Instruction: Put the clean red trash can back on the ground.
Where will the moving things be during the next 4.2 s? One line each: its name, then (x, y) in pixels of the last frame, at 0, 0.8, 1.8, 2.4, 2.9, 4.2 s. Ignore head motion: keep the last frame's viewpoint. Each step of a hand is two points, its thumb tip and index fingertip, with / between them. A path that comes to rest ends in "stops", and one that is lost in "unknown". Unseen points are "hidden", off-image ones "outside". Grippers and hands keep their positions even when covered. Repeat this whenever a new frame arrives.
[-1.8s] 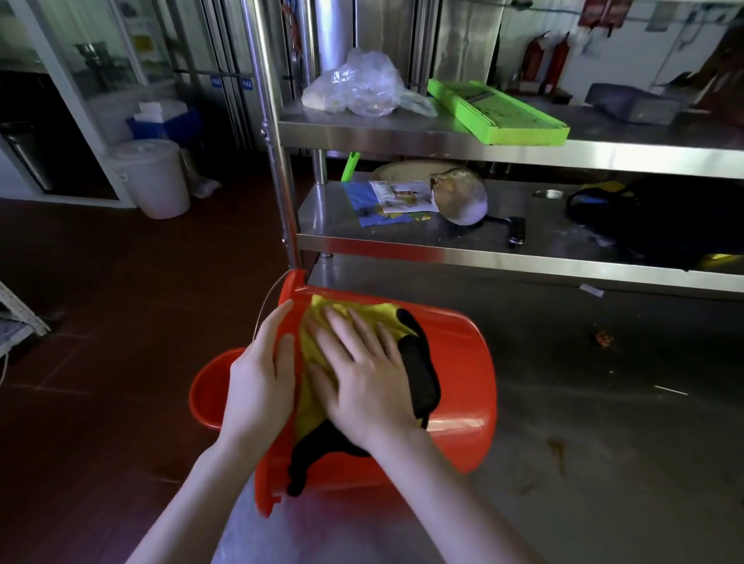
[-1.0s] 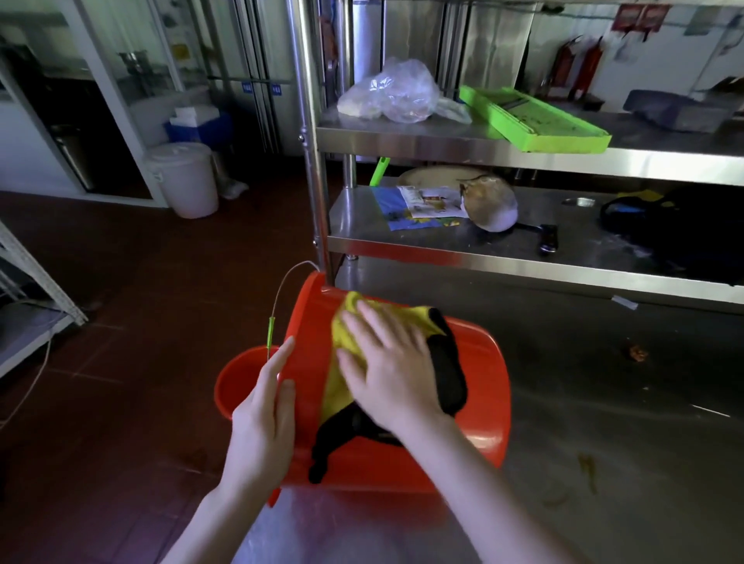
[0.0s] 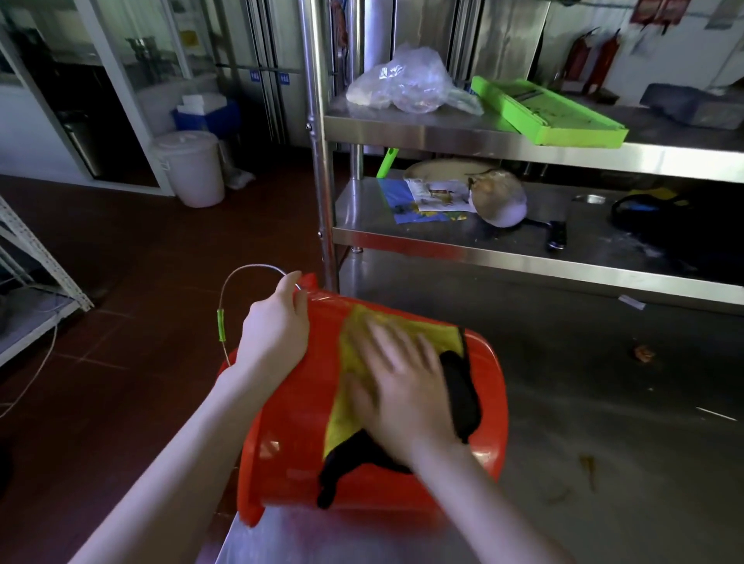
red plastic bucket (trash can): (370, 405) (382, 372) (379, 355) (377, 355) (380, 366) (373, 383)
yellow and black cleaning cloth: (398, 390) (373, 354) (447, 342) (422, 322) (366, 330) (409, 327)
left hand: (301, 284)/(298, 266) (297, 334)/(296, 299) (305, 305)/(308, 276) (309, 355)/(291, 312) (299, 363)/(283, 323) (291, 340)/(285, 299)
right hand: (352, 375)/(355, 336) (322, 336)/(327, 298) (424, 304)/(420, 283) (399, 280)/(404, 274) (320, 287)/(327, 266) (393, 282)/(391, 286)

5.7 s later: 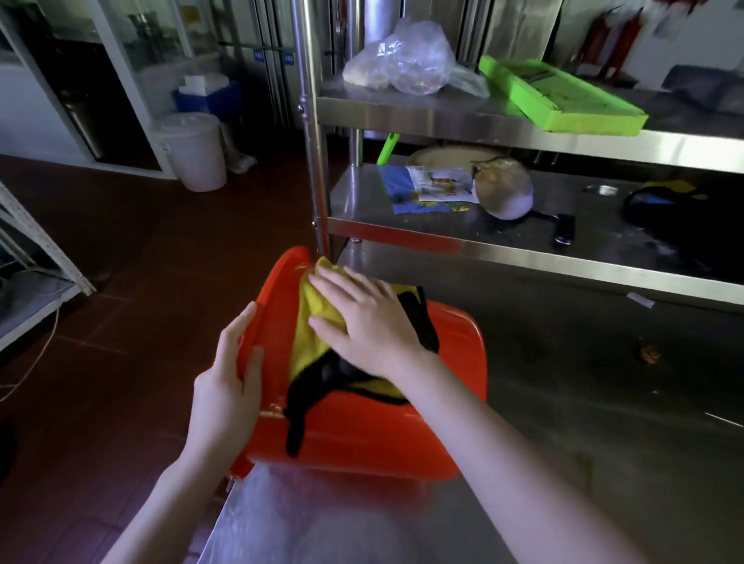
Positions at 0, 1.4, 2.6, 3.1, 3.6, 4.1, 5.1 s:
red plastic bucket (trash can): (358, 374) (333, 378) (107, 396) (74, 381) (72, 377) (93, 406) (185, 462)
yellow and black cleaning cloth: (355, 341) (395, 382) (470, 449) (470, 449) (470, 449) hidden hidden
left hand: (258, 346)/(254, 304) (276, 326)/(246, 267) (113, 494)/(145, 434) outside outside (0, 456)/outside (132, 504)/(119, 483)
right hand: (312, 318)/(312, 277) (345, 447)/(326, 359) (198, 373)/(261, 346) (171, 370)/(209, 336) (151, 368)/(180, 316) (151, 402)/(175, 380) (233, 459)/(242, 437)

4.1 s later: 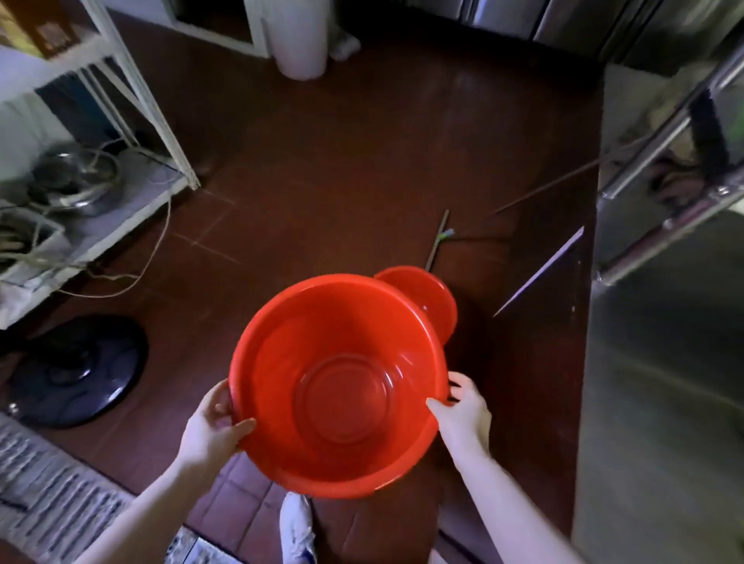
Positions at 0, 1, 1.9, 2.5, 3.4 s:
red plastic bucket (trash can): (339, 384) (340, 408) (379, 416) (410, 427) (408, 403)
left hand: (253, 430)/(233, 383) (298, 442)/(280, 417) (341, 441)/(331, 423) (370, 421)/(362, 402) (383, 342)/(376, 332)
right hand: (427, 403)/(444, 375) (394, 418)/(400, 396) (421, 447)/(421, 445) (448, 431)/(445, 424) (423, 358)/(424, 347)

